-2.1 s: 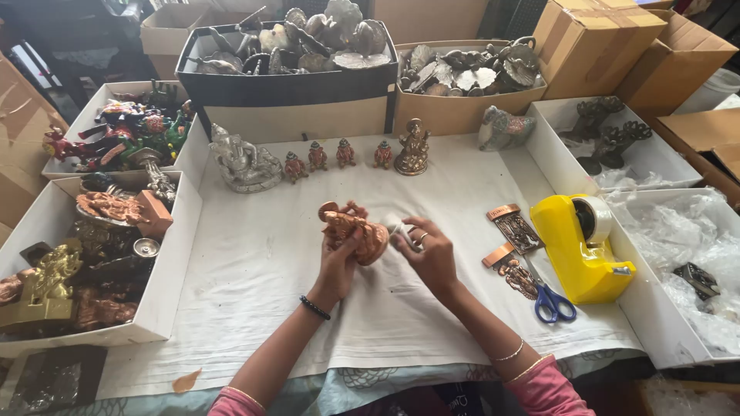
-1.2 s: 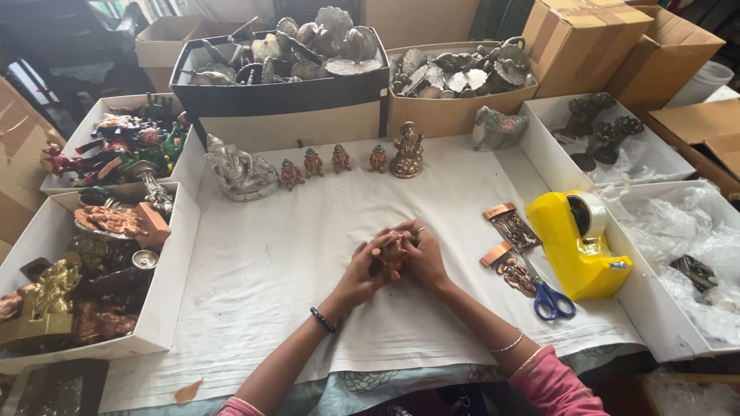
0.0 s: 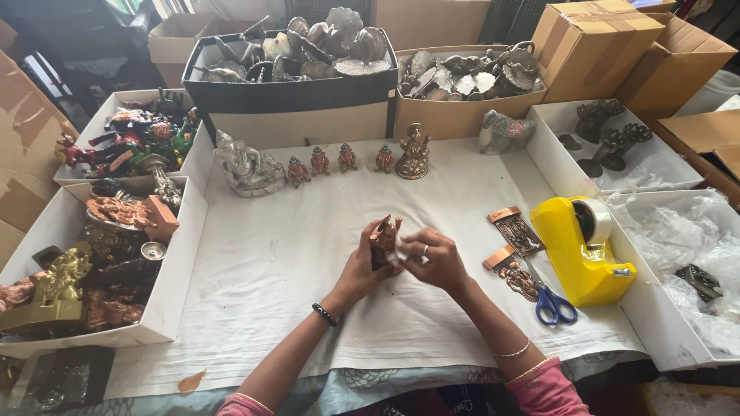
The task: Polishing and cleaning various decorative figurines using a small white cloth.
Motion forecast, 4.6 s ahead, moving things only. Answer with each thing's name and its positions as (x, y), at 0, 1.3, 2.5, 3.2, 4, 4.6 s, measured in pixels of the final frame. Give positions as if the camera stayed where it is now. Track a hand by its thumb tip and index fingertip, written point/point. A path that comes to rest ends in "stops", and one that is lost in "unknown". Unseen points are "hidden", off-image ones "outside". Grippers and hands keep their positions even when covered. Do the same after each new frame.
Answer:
small white cloth: (401, 250) (400, 243) (391, 250) (401, 257) (388, 258) (380, 271)
right hand: (403, 257)/(400, 248) (407, 252)/(402, 252) (401, 256)/(399, 259) (412, 261)/(407, 265) (396, 266)/(390, 265) (384, 278)/(381, 277)

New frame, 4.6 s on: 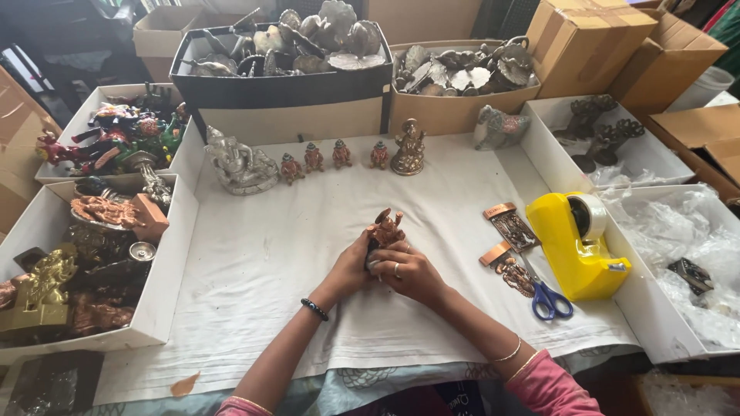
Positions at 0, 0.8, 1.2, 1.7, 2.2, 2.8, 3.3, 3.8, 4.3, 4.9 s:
copper deity figurine: (387, 236) (386, 239) (382, 246) (375, 244) (369, 240) (371, 238) (375, 240) stops
small white cloth: (376, 265) (403, 249) (405, 243) (404, 234) (391, 253) (374, 264) (403, 237) (392, 247) (405, 252) (406, 238)
left hand: (387, 270)/(381, 222) (390, 272)/(378, 222) (386, 282)/(379, 233) (386, 269)/(368, 232) (373, 266)/(357, 221) (374, 257)/(368, 213) (367, 254)/(368, 220) (354, 256)/(376, 219) (368, 256)/(375, 222) (366, 256)/(373, 224)
right hand: (380, 272)/(377, 271) (409, 252)/(407, 256) (409, 248)/(404, 249) (398, 241)/(397, 224) (383, 267)/(386, 256) (379, 275)/(377, 268) (399, 240)/(405, 236) (396, 253)/(398, 240) (408, 239)/(403, 231) (409, 247)/(402, 207)

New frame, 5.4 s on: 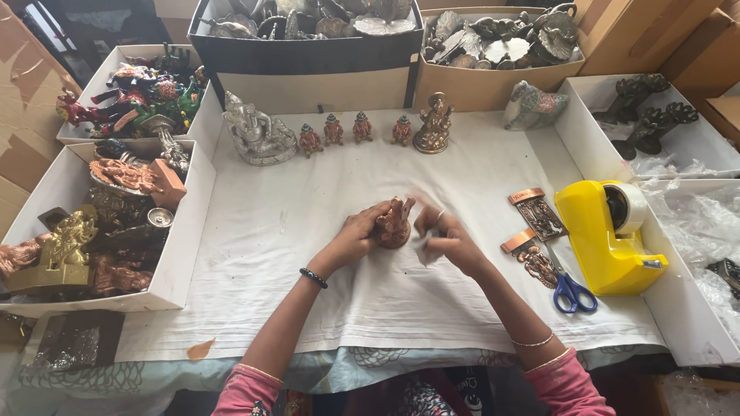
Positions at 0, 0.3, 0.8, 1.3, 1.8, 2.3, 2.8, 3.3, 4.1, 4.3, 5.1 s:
small white cloth: (423, 244) (426, 214) (399, 235) (401, 229) (408, 242) (415, 219) (424, 215) (417, 217) (406, 209) (409, 207) (403, 210)
left hand: (378, 236)/(393, 205) (372, 236)/(391, 206) (374, 237)/(392, 201) (376, 233)/(389, 202) (375, 237)/(390, 202) (382, 232)/(389, 197) (389, 236)/(390, 208) (386, 244)/(380, 216) (400, 238)/(380, 198) stops
right hand: (430, 245)/(422, 233) (431, 219)/(430, 199) (404, 240)/(401, 224) (404, 242)/(397, 233) (407, 248)/(401, 235) (416, 223)/(412, 212) (430, 215)/(421, 201) (422, 219)/(412, 204) (409, 231)/(405, 210) (416, 223)/(408, 205) (410, 225)/(407, 206)

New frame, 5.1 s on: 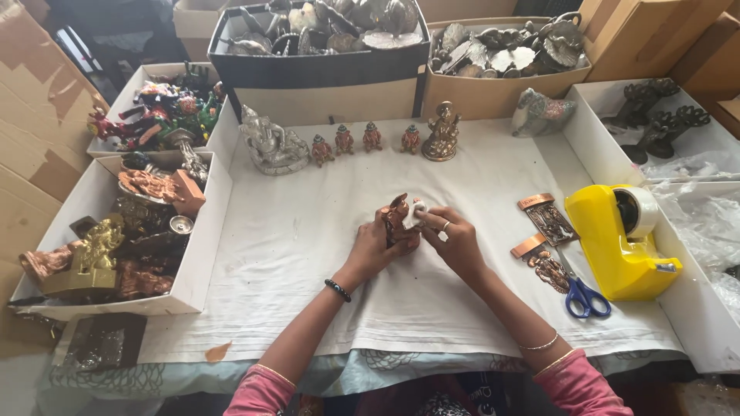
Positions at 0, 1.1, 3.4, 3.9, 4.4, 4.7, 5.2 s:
small white cloth: (414, 215) (412, 217) (437, 213) (422, 209) (413, 224) (413, 218) (395, 209)
right hand: (421, 229)/(417, 211) (419, 237)/(408, 219) (439, 219)/(436, 203) (429, 229)/(422, 213) (420, 238)/(416, 225) (413, 232)/(412, 220) (402, 237)/(388, 219)

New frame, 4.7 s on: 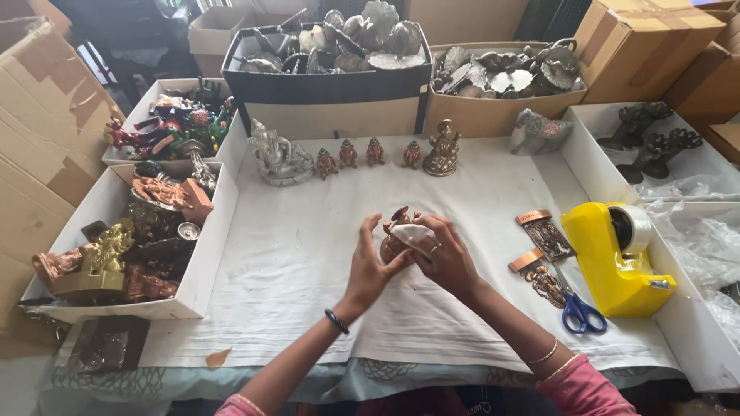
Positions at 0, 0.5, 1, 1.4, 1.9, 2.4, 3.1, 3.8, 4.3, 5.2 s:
small white cloth: (412, 236) (395, 227) (415, 249) (418, 252) (423, 250) (418, 249) (410, 254) (421, 243) (417, 246) (396, 259)
left hand: (409, 252)/(379, 217) (404, 254)/(399, 225) (410, 267)/(399, 225) (405, 262)/(398, 219) (403, 263)/(397, 223) (413, 270)/(393, 228) (409, 272)/(395, 235) (408, 272)/(388, 231) stops
right hand: (412, 250)/(411, 238) (400, 255)/(387, 236) (411, 253)/(407, 238) (403, 264)/(408, 253) (417, 262)/(416, 255) (414, 256)/(414, 247) (409, 263)/(404, 249) (421, 256)/(415, 245) (419, 259)/(415, 250) (403, 269)/(389, 258)

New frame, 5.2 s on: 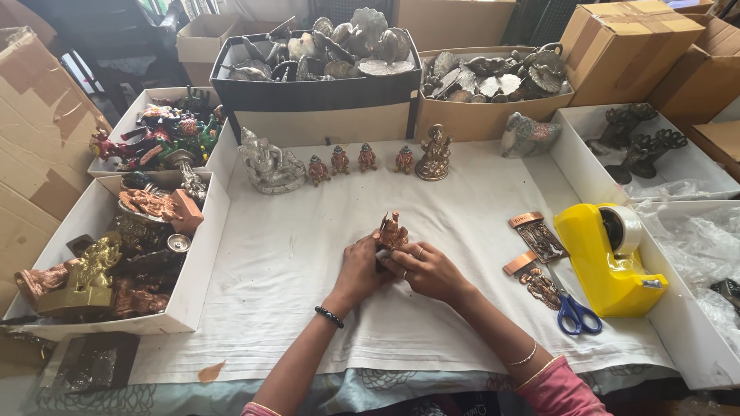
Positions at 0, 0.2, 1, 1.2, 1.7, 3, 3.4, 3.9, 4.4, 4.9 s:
small white cloth: (390, 260) (399, 254) (419, 240) (411, 249) (389, 275) (400, 252) (397, 262) (394, 276) (407, 247) (407, 260)
right hand: (397, 270)/(383, 259) (407, 260)/(389, 256) (425, 238)/(415, 231) (426, 245)/(411, 238) (395, 276)/(380, 273) (417, 255)/(401, 253) (430, 238)/(416, 233) (399, 277)/(384, 276) (423, 247)/(410, 244) (410, 266)/(397, 263)

